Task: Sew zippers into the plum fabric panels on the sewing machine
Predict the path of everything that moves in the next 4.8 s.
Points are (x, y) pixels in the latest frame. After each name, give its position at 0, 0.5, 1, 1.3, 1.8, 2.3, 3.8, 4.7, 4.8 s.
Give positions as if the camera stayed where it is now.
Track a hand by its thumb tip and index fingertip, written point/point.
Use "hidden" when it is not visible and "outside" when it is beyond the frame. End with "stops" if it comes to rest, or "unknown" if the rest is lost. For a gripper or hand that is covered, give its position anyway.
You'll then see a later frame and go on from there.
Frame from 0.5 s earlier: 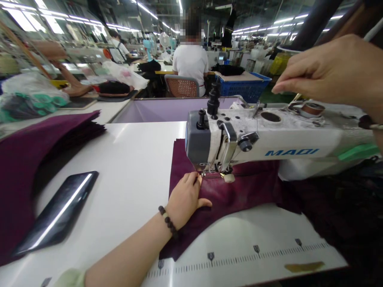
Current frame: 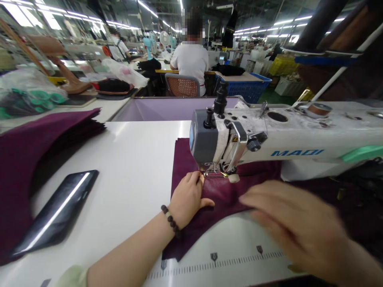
plum fabric panel with zipper: (230, 190) (230, 189) (229, 190) (228, 189) (229, 187) (230, 188) (226, 223) (228, 241) (229, 242)
left hand: (214, 206)/(204, 179) (214, 207)/(205, 180) (214, 206)/(206, 179) (215, 204)/(205, 179) (214, 200)/(206, 177) (214, 196)/(206, 177) (208, 213)/(210, 189) outside/(213, 262) outside/(214, 260)

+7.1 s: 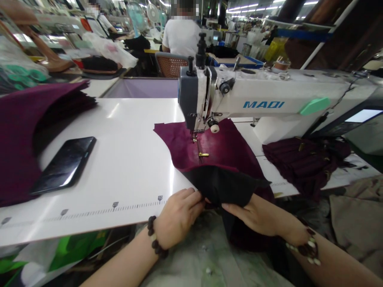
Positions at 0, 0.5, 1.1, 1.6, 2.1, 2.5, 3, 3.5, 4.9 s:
plum fabric panel with zipper: (220, 177) (219, 177) (212, 187) (211, 187) (209, 182) (208, 175) (207, 174) (207, 172) (205, 170)
left hand: (207, 204)/(204, 210) (205, 215)/(204, 213) (202, 186)/(202, 169) (195, 223)/(201, 173) (196, 227)/(200, 174) (201, 200)/(201, 164) (203, 201)/(200, 165) (203, 198)/(200, 165) (198, 180)/(196, 153)
right hand: (223, 207)/(207, 199) (228, 217)/(212, 214) (226, 235)/(203, 214) (213, 212)/(199, 200) (210, 172)/(200, 160) (209, 168)/(200, 158) (208, 168)/(200, 158) (208, 165)/(200, 156) (205, 166)/(200, 151)

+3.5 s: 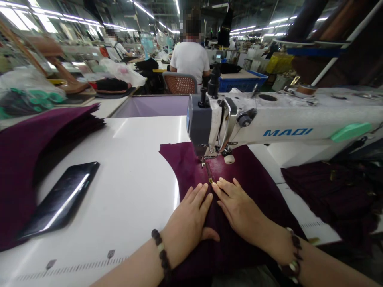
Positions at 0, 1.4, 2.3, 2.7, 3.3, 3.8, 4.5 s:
plum fabric panel with zipper: (221, 207) (219, 203) (221, 204) (217, 200) (216, 190) (215, 185) (214, 177)
left hand: (218, 244)/(212, 195) (211, 217)/(206, 181) (213, 236)/(216, 206) (210, 219)/(213, 196) (209, 200)/(211, 184) (211, 202)/(211, 182) (209, 190)/(209, 173)
right hand: (222, 198)/(211, 185) (218, 199)/(211, 179) (220, 197)/(211, 182) (217, 186)/(209, 173) (214, 176)/(207, 164) (213, 175)/(207, 165) (212, 168)/(210, 172)

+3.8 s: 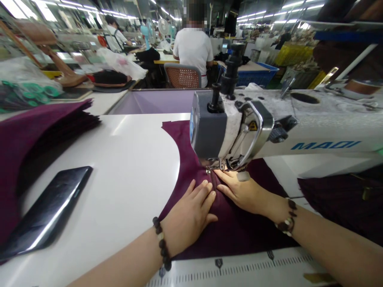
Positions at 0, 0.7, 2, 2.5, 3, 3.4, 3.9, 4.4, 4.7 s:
plum fabric panel with zipper: (221, 198) (220, 187) (217, 176) (225, 192) (233, 207) stops
left hand: (217, 218)/(217, 194) (214, 203)/(215, 183) (211, 189)/(212, 179) (196, 180)/(202, 173) (215, 201)/(211, 186) (218, 202)/(209, 177) stops
right hand: (220, 185)/(212, 173) (218, 177)/(215, 180) (217, 168)/(213, 172) (233, 191)/(234, 175) (229, 198)/(220, 184) (220, 187)/(211, 171) stops

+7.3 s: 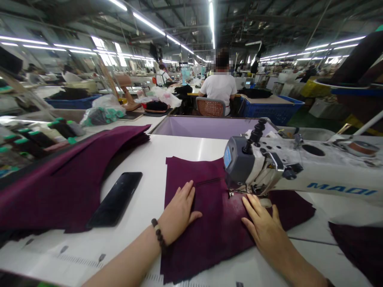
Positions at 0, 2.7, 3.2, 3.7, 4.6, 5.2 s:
beige lining fabric piece: hidden hidden outside (288, 256) (287, 255) outside

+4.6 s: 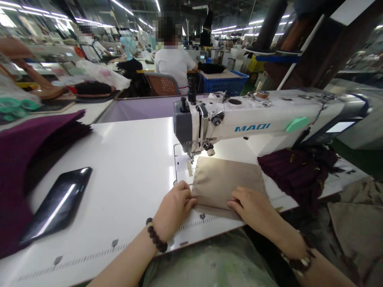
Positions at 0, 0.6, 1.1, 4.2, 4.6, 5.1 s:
beige lining fabric piece: (229, 185) (229, 206) (225, 198) (217, 192) (221, 191) (221, 191)
plum zipper with gold pull: hidden hidden hidden (359, 180) (205, 185) (197, 190)
left hand: (193, 198)/(192, 205) (191, 183)/(195, 178) (189, 175)/(195, 169) (195, 228)/(210, 218) (197, 228)/(210, 219) (197, 231)/(203, 231)
right hand: (230, 201)/(236, 207) (206, 198)/(193, 187) (202, 189)/(194, 173) (355, 179)/(345, 181) (222, 202)/(206, 195) (207, 201)/(198, 205)

